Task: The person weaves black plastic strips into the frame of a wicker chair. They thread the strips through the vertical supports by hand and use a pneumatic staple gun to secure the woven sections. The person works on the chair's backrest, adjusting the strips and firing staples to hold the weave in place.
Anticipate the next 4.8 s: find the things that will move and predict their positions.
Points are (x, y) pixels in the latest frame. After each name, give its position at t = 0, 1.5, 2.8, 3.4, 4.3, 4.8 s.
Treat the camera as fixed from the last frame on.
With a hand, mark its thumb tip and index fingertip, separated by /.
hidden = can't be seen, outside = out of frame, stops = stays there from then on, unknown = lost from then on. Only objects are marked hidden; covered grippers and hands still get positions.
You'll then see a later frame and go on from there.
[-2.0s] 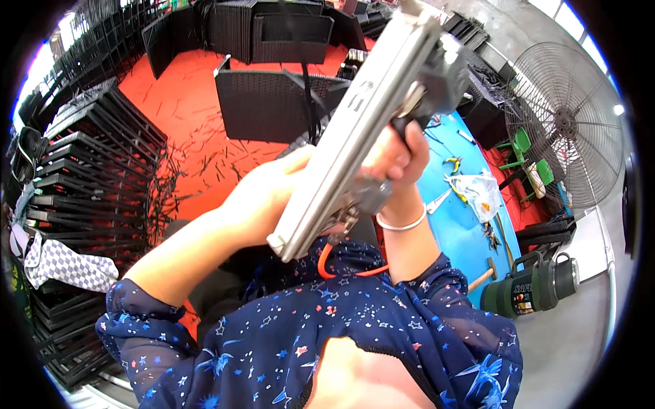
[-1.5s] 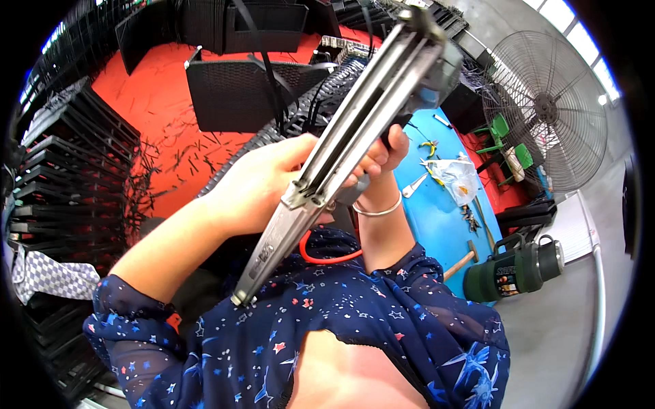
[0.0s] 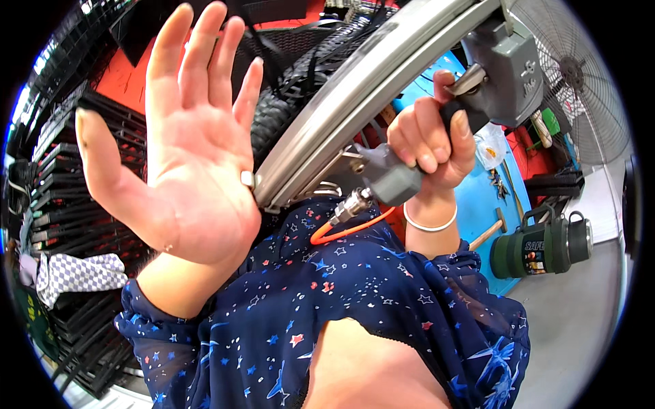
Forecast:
gray pneumatic staple gun: (414, 102) (454, 93) (473, 197) (456, 151) stops
black woven wicker chair frame: (276, 112) (276, 112) (276, 112) (289, 98) (320, 80) (322, 93)
orange air hose: (343, 234) (365, 217) (444, 264) hidden hidden hidden
left hand: (75, 158)/(176, 16) (132, 79)/(229, 30) (240, 108)/(239, 88) (275, 111)/(270, 79) (292, 80)/(286, 84) (288, 80)/(295, 81)
right hand: (467, 116)/(434, 63) (499, 101)/(474, 68) (479, 198)/(482, 213) (339, 167)/(340, 150) (313, 131)/(313, 113) (322, 140)/(324, 127)

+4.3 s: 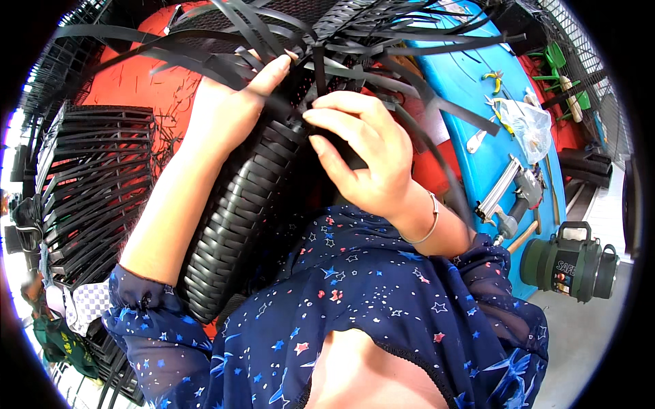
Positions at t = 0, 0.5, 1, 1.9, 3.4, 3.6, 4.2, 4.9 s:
gray pneumatic staple gun: (516, 194) (516, 194) (516, 194) (516, 194) (516, 194) (516, 194) (497, 218) (490, 141)
black woven wicker chair frame: (271, 148) (277, 153) (280, 150) (273, 152) (282, 156) (281, 153) (276, 151) (272, 153)
orange air hose: hidden hidden hidden hidden (473, 267) (473, 267) (477, 260) (423, 285)
long black plastic strip: hidden (281, 76) (229, 86) (224, 79) hidden hidden hidden hidden
left hand: (286, 62)/(282, 64) (279, 63)/(292, 59) (278, 65)/(292, 59) (245, 46)/(278, 61) (298, 106)/(287, 74) (296, 106)/(284, 75) (303, 105)/(294, 73) (301, 98)/(297, 68)
right hand: (317, 135)/(313, 117) (332, 138)/(331, 127) (323, 145)/(313, 127) (318, 152)/(310, 128) (537, 187)/(536, 193) (530, 203)/(525, 227) (525, 187)/(516, 190) (472, 230)/(475, 201)

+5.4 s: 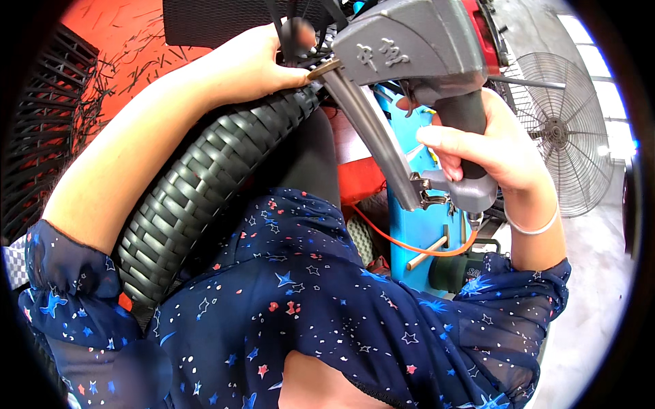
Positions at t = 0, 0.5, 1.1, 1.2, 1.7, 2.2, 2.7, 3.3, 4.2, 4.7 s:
gray pneumatic staple gun: (420, 84) (417, 93) (412, 86) (414, 87) (405, 86) (403, 85) (410, 94) (463, 186) (451, 174) (418, 89)
black woven wicker chair frame: (256, 125) (256, 128) (256, 129) (258, 129) (255, 129) (251, 128) (252, 131) (246, 106) (244, 87) (247, 108)
orange air hose: (409, 247) (412, 247) (419, 249) (419, 250) (424, 246) (425, 249) (428, 249) (429, 278) (438, 270) (418, 242)
left hand: (306, 77)/(307, 41) (308, 77)/(307, 42) (305, 78)/(307, 46) (303, 78)/(305, 46) (302, 76)/(303, 51) (308, 76)/(307, 53) (304, 77)/(300, 56) (293, 73)/(302, 26) (293, 46)/(291, 17) (296, 57)/(297, 34)
right hand: (423, 139)/(422, 125) (415, 143)/(419, 135) (415, 135)/(414, 129) (415, 136)/(418, 133) (412, 127)/(411, 123) (407, 127)/(424, 135) (405, 135)/(412, 134) (458, 206)/(447, 185) (454, 223)/(453, 204) (424, 129)/(418, 122)

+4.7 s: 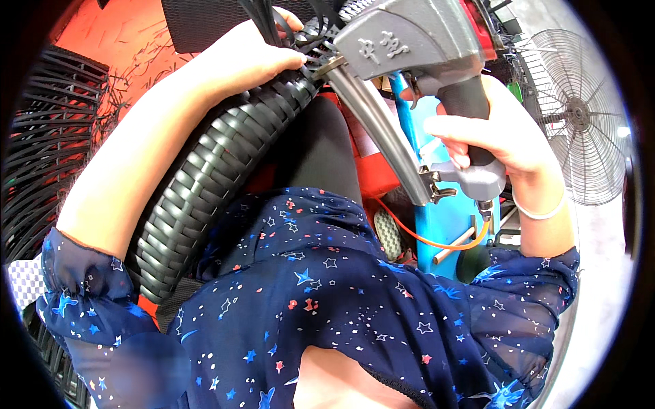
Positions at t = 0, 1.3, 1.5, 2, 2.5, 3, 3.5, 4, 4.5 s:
gray pneumatic staple gun: (422, 82) (541, 140) (510, 104) (451, 75) (471, 82) (485, 95) (493, 81) (492, 88) (497, 98)
black woven wicker chair frame: (256, 115) (263, 101) (257, 102) (261, 121) (254, 119) (255, 109) (248, 102) (250, 115) (251, 103)
orange air hose: (430, 243) (489, 237) (478, 233) (444, 230) (443, 243) (453, 246) (462, 245) stops
left hand: (297, 59)/(296, 35) (291, 64)/(281, 40) (290, 61)/(286, 34) (301, 69)/(299, 42) (300, 83)/(316, 27) (308, 26)/(286, 5) (249, 56)/(243, 43) (271, 76)/(285, 56) (273, 59)/(298, 42)
right hand: (431, 125)/(426, 117) (451, 129)/(478, 165) (433, 121)/(459, 152) (447, 126)/(451, 122) (470, 135)/(461, 103) (474, 154)/(453, 99) (460, 141)/(446, 101) (472, 140)/(462, 116) (471, 144)/(464, 116)

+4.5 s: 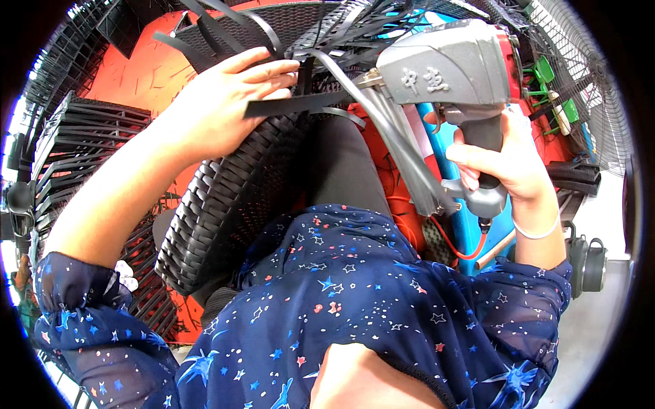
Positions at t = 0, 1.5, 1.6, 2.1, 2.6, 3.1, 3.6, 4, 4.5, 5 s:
gray pneumatic staple gun: (445, 107) (494, 170) (496, 189) (491, 186) (497, 187) stops
black woven wicker chair frame: (261, 148) (283, 138) (291, 135) (276, 146) (278, 143) (287, 147) (286, 150) (284, 147) (285, 141) (288, 145)
orange air hose: (455, 253) (458, 273) (456, 276) (460, 262) hidden hidden hidden hidden hidden hidden
short black plastic strip end: hidden hidden hidden hidden hidden (337, 109) (314, 115) (326, 87) (300, 98) (302, 113)
left hand: (270, 110)/(289, 89) (285, 89)/(291, 71) (288, 87)/(293, 70) (284, 92)/(292, 73) (286, 89)/(294, 71) (291, 90)/(302, 73) (293, 87)/(304, 68) (292, 89)/(301, 64) (287, 89)/(303, 67) (291, 93)/(300, 71)
right hand: (451, 152)/(447, 123) (496, 177)/(483, 164) (500, 191)/(488, 181) (504, 185)/(512, 193) (321, 144)/(314, 123) (333, 121)/(339, 101) (315, 131)/(319, 112) (336, 93)/(337, 98) (316, 115)/(320, 103) (319, 130)/(316, 114)

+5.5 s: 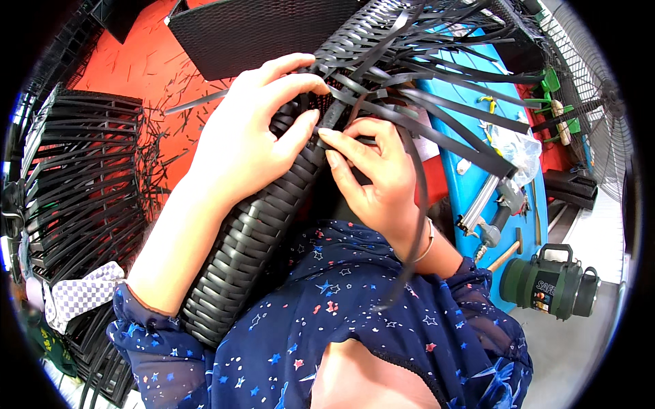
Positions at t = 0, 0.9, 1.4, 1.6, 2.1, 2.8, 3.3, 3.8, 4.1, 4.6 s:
gray pneumatic staple gun: (498, 208) (498, 208) (498, 208) (498, 208) (495, 200) (278, 312) (304, 225) (395, 247) outside (532, 221)
black woven wicker chair frame: (292, 174) (295, 171) (306, 143) (300, 150) (289, 168) (287, 171) (285, 172) (286, 176) (274, 179) (284, 147)
orange air hose: hidden hidden (450, 278) (450, 278) (473, 280) (413, 318) (427, 302) (448, 307) (457, 319) (467, 310)
left hand: (304, 115)/(316, 90) (299, 120)/(315, 91) (288, 110)/(309, 82) (293, 108)/(311, 80) (300, 109)/(316, 79) (306, 108)/(315, 75) (307, 106)/(316, 61) (311, 99)/(319, 68) (323, 102)/(314, 69) (305, 89)/(310, 66)
right hand: (330, 154)/(328, 134) (336, 164)/(340, 137) (520, 200)/(521, 204) (506, 211)/(500, 229) (511, 192)/(504, 193) (505, 226)/(499, 174) (417, 159)/(439, 159) (464, 152)/(472, 162) (516, 209)/(502, 168) (532, 207)/(519, 189)

